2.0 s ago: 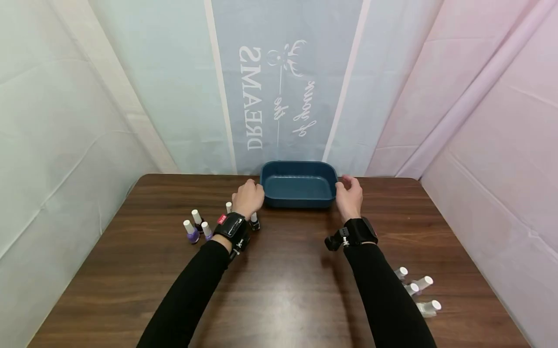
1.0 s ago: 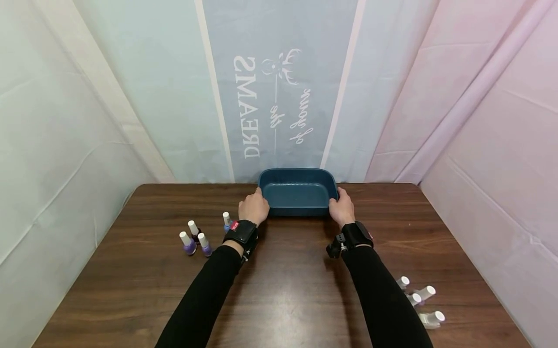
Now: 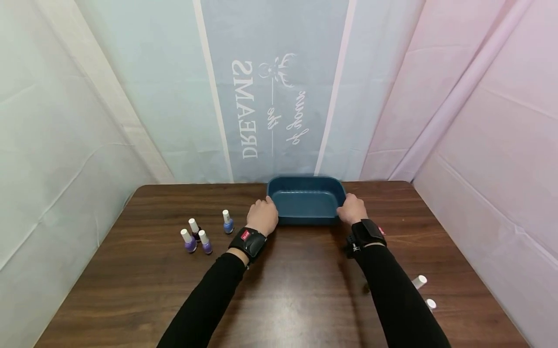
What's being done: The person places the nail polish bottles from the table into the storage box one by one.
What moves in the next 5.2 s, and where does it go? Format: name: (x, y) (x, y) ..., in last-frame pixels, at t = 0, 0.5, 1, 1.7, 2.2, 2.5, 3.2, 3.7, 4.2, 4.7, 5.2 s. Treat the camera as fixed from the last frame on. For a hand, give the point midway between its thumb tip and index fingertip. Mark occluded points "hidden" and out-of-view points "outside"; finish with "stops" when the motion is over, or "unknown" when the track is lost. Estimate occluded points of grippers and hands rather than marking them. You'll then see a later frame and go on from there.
teal plastic storage box: (305, 200) (310, 211) (308, 223) (295, 244) (286, 261) (282, 274) (280, 287) stops
left hand: (276, 205) (281, 217) (276, 230) (255, 253) (241, 273) (233, 287) (225, 305) (225, 301) stops
right hand: (350, 203) (355, 223) (354, 229) (348, 249) (340, 268) (339, 282) (341, 296) (339, 296) (339, 297) (386, 283) (380, 277)

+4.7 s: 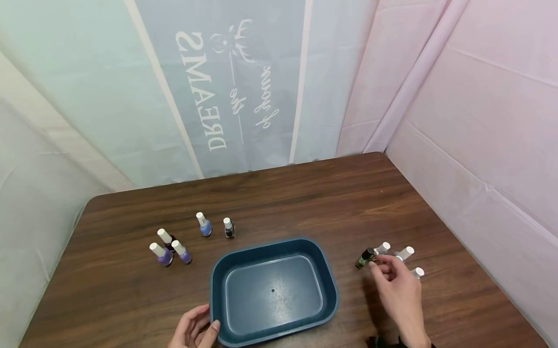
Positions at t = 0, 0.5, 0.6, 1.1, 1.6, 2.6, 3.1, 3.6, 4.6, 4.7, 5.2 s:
green nail polish bottle with black cap: (364, 258) (364, 257) (364, 257) (364, 257) (364, 256) (364, 255) (363, 251) (354, 249) (330, 249) (328, 249) (313, 248)
right hand: (380, 263) (372, 257) (373, 256) (372, 256) (372, 256) (372, 254) (370, 252) (360, 249) (338, 250) (334, 250) (318, 249)

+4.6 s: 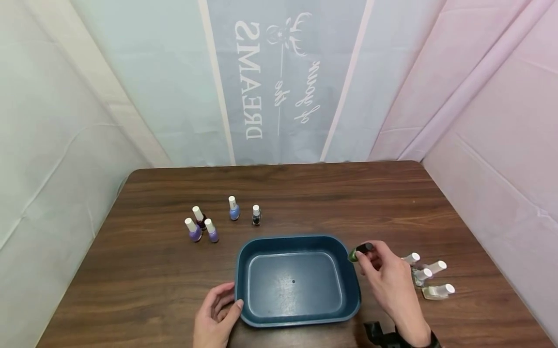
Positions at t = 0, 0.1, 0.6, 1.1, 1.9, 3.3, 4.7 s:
green nail polish bottle with black cap: (359, 252) (356, 252) (342, 248) (323, 245) (292, 245) (260, 255) (252, 257)
right hand: (367, 254) (363, 254) (347, 250) (327, 247) (295, 251) (262, 258) (255, 260)

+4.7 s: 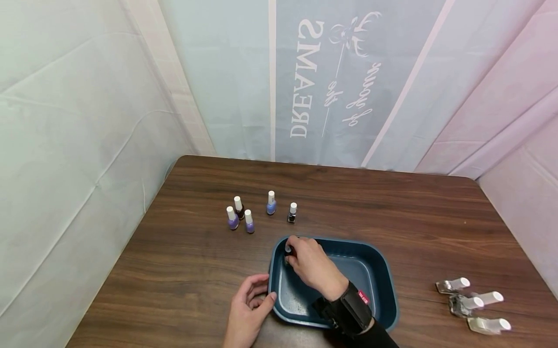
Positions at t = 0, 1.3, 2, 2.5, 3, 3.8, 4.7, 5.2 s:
right hand: (291, 258) (291, 259) (293, 258) (298, 257) (305, 251) (355, 231) (447, 247) (487, 269)

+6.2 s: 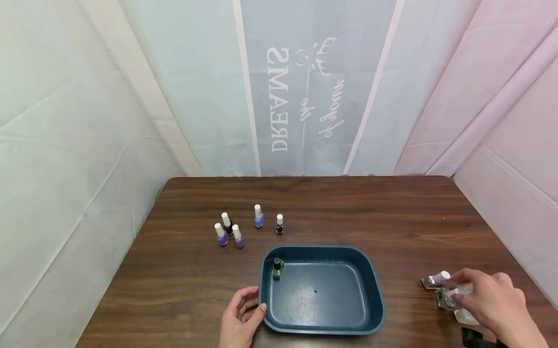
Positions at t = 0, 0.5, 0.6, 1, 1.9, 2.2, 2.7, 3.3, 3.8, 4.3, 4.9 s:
clear glitter nail polish bottle with white cap: (448, 299) (448, 298) (448, 298) (448, 297) (448, 295) (448, 295) (449, 292) (441, 285) (420, 279) (401, 270) (363, 264)

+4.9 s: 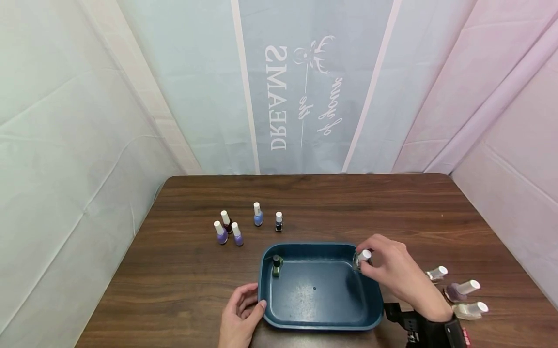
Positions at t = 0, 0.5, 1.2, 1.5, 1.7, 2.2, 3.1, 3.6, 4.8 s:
clear glitter nail polish bottle with white cap: (361, 260) (332, 261) (305, 263) (299, 265) (296, 266) stops
right hand: (365, 261) (334, 264) (307, 264) (300, 267) (297, 268) (295, 268) (297, 268) (298, 268) (322, 251)

